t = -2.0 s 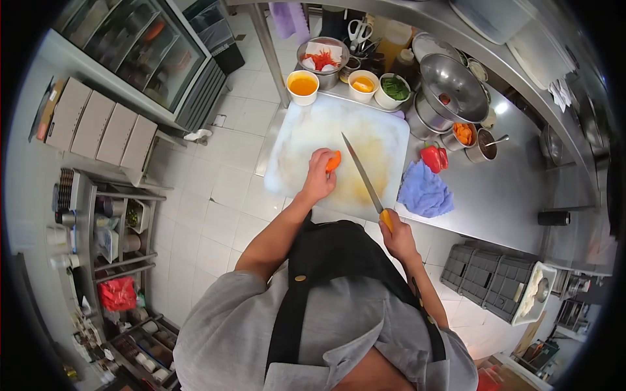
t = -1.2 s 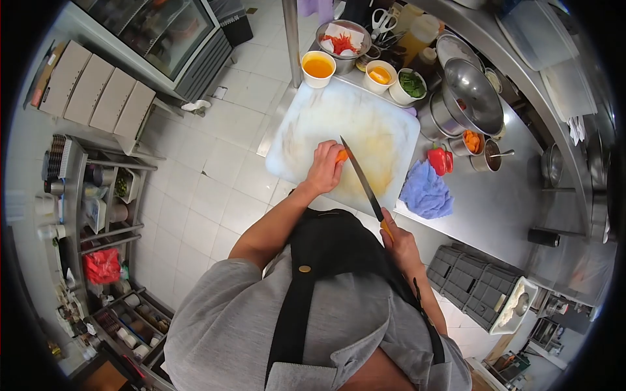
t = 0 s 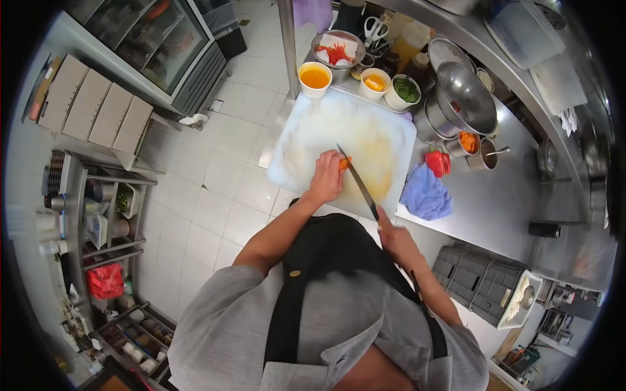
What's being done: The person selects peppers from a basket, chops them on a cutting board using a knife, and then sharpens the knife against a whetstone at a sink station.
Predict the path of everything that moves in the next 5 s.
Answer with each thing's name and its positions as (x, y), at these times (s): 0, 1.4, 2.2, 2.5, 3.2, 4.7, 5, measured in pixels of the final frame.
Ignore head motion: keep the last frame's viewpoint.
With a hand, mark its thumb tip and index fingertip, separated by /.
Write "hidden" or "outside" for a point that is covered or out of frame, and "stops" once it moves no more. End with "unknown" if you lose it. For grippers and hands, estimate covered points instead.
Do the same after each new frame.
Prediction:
knife with yellow handle: (364, 191) (380, 211) (379, 208) (377, 207) (380, 229) (391, 191) (388, 178)
orange pepper: (342, 164) (316, 158) stops
large red pepper: (434, 163) (434, 163) (434, 163) (434, 163) (443, 168) (371, 170) (372, 168)
left hand: (340, 171)/(343, 156) (360, 168)/(361, 164) (361, 167)/(361, 166) (359, 165)/(359, 160) (434, 168)/(444, 163) (371, 175)/(375, 158) (371, 174)/(375, 157)
right hand: (378, 229)/(379, 202) (385, 250)/(393, 226) (383, 249)/(391, 226) (382, 247)/(387, 224) (389, 259)/(391, 240) (398, 236)/(406, 211) (397, 220)/(403, 192)

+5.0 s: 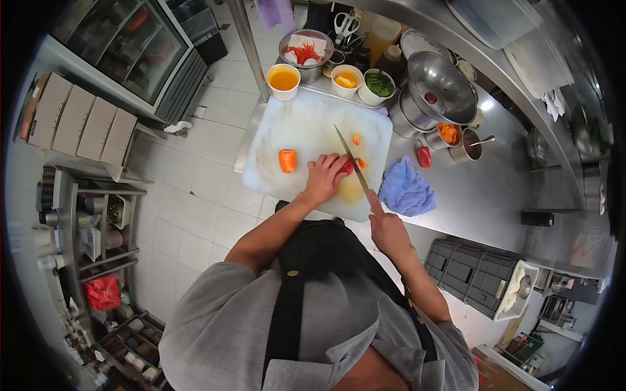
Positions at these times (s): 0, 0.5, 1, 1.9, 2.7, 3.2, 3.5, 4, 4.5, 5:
knife with yellow handle: (360, 176) (362, 182) (350, 162) (363, 199) (355, 185) (363, 211) (376, 211) (369, 216) (367, 216) (391, 217)
large red pepper: (344, 167) (343, 167) (347, 169) (328, 163) (329, 164) (320, 151) (313, 154) stops
left hand: (344, 173)/(347, 156) (343, 173)/(346, 156) (344, 174)/(349, 157) (327, 168)/(333, 153) (327, 169)/(336, 155) (320, 158)/(325, 143) (340, 170)/(350, 162) (346, 175)/(349, 170) (346, 172)/(347, 168) (351, 149)/(360, 144)
right hand: (371, 219)/(376, 190) (374, 221)/(376, 193) (359, 205)/(364, 179) (374, 238)/(378, 215) (367, 217)/(368, 191) (377, 250)/(379, 225) (382, 256)/(389, 232) (377, 259)/(381, 235) (376, 254)/(380, 230) (393, 261)/(401, 241)

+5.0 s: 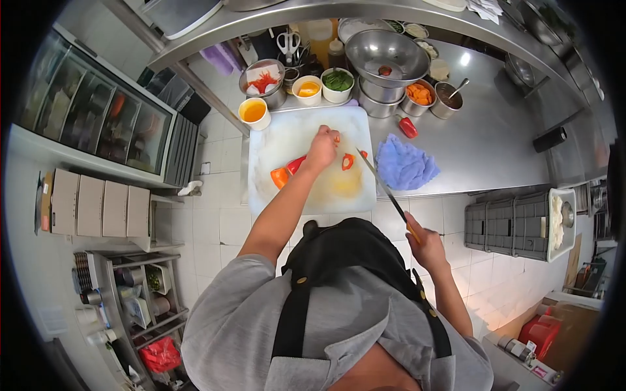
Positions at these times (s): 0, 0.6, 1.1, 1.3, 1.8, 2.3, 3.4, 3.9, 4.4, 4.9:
knife with yellow handle: (389, 194) (416, 198) (412, 189) (425, 194) (420, 206) (358, 184) (349, 177) (348, 163) (374, 194) (374, 203)
small red pepper: (408, 127) (408, 127) (408, 127) (412, 132) (380, 160) (337, 177) (338, 176) (330, 181) stops
red pepper stem top: (347, 161) (349, 162) (386, 53) (397, 57) (397, 57) hidden hidden hidden hidden hidden
left hand: (334, 148)/(340, 140) (343, 163)/(346, 152) (385, 83)/(375, 69) (413, 135)/(413, 120) (382, 161)/(380, 147) (337, 180)/(334, 168) (337, 180)/(336, 167) (330, 188)/(336, 176) (335, 181)/(332, 170) (335, 180)/(333, 170)
right hand: (409, 236)/(408, 213) (424, 229)/(425, 203) (420, 233)/(427, 210) (426, 238)/(435, 217) (423, 245)/(432, 224) (382, 219)/(378, 193) (368, 206)/(364, 180) (370, 198)/(366, 174) (399, 229)/(394, 206) (398, 235)/(391, 210)

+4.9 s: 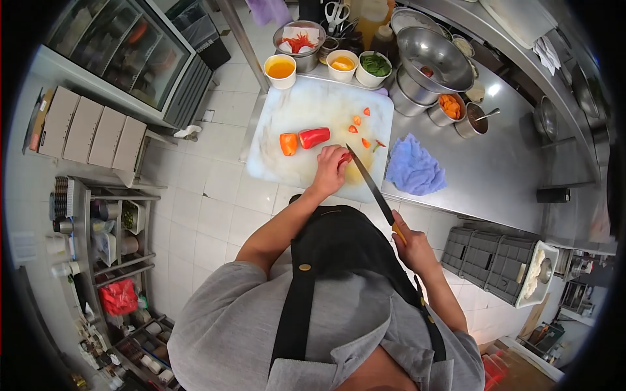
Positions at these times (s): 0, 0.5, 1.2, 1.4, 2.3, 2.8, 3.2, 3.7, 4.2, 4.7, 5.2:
knife with yellow handle: (379, 196) (372, 194) (378, 196) (377, 194) (404, 152) (400, 135) stops
orange pepper: (289, 144) (289, 144) (289, 144) (289, 144) (289, 144) (289, 144) (293, 132) (290, 128) stops
large red pepper: (314, 137) (314, 137) (314, 137) (314, 137) (314, 137) (317, 111) (305, 110) stops
small red pepper: (343, 158) (334, 155) (318, 156) (318, 156) (324, 134) (327, 122) (323, 125) stops
handful of small pepper pieces: (357, 121) (357, 121) (357, 121) (357, 121) (357, 121) (357, 121) (357, 121) (357, 124) (365, 137) (348, 143) (326, 204)
green pepper stem: (379, 145) (379, 145) (379, 145) (379, 145) (379, 145) (378, 148) (376, 145) (386, 128) hidden hidden hidden
left hand: (345, 162)/(347, 152) (339, 162)/(340, 150) (348, 154)/(351, 153) (349, 153)/(350, 153) (345, 152)/(346, 139) (326, 133)/(330, 114) (297, 144)/(290, 121) (356, 147)/(360, 135) (352, 153)/(357, 140) (332, 195)/(347, 201) (326, 194)/(336, 198)
right hand: (395, 236)/(396, 210) (389, 233)/(388, 209) (391, 237)/(394, 211) (390, 237)/(393, 211) (419, 196)/(421, 176) (380, 162)/(383, 142) (379, 149)/(382, 127) (380, 132)/(379, 126) (372, 157)/(378, 135) (365, 152)/(346, 139) (382, 155)/(369, 138)

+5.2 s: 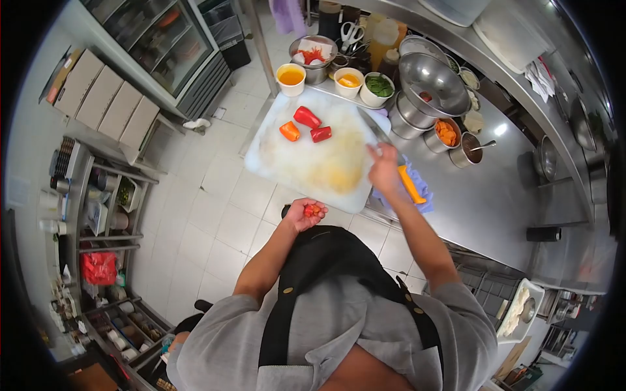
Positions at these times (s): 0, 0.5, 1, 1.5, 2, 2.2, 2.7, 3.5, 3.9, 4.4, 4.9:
red pepper stem top: hidden (416, 83) hidden hidden hidden (450, 80) (225, 109) hidden hidden hidden hidden
handful of small pepper pieces: (313, 210) (289, 218) (253, 256) (279, 299) (272, 304) (220, 271) (151, 212) (150, 128) (154, 95) (176, 119) (199, 159)
left hand: (314, 200)/(322, 204) (288, 206)/(294, 212) (246, 245)/(252, 246) (274, 290)/(280, 288) (267, 297)/(271, 294) (214, 263)/(219, 263) (151, 211)/(154, 210) (149, 172)/(152, 176) (162, 95)/(163, 102) (193, 129)/(186, 136) (219, 165)/(212, 173)
right hand: (371, 169)/(361, 151) (421, 120)/(415, 114) (426, 86)/(423, 82) (418, 82)/(419, 82) (442, 68)/(435, 67) (453, 76)/(446, 73) (239, 97)/(231, 94) (202, 76)/(205, 69) (207, 133)/(218, 134) (203, 183)/(205, 192) (285, 232)/(296, 234)

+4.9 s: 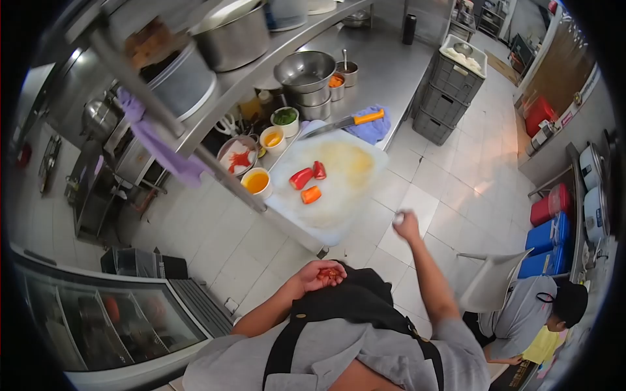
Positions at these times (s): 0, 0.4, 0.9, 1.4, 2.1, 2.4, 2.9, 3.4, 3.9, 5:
knife with yellow handle: (342, 123) (345, 124) (365, 119) (469, 115) (538, 142) (533, 130) (512, 84) hidden hidden hidden
handful of small pepper pieces: (329, 275) (367, 200) (410, 156) (486, 126) (516, 94) (515, 86) (491, 55) (457, 31) (433, 34) hidden
left hand: (333, 262)/(340, 270) (369, 187)/(380, 194) (409, 147)/(419, 152) (486, 120)/(492, 126) (516, 91)/(519, 94) (515, 83)/(518, 86) (487, 52)/(491, 53) (454, 29)/(456, 29) (428, 32)/(430, 31) (397, 19)/(397, 21)
right hand: (394, 222)/(397, 214) (373, 124)/(369, 117) (391, 117)/(385, 110) (485, 132)/(485, 131) (535, 146)/(537, 147) (530, 130)/(532, 131) (510, 86)/(511, 87) (492, 77)/(493, 77) (464, 46)/(465, 47) (464, 46)/(465, 46)

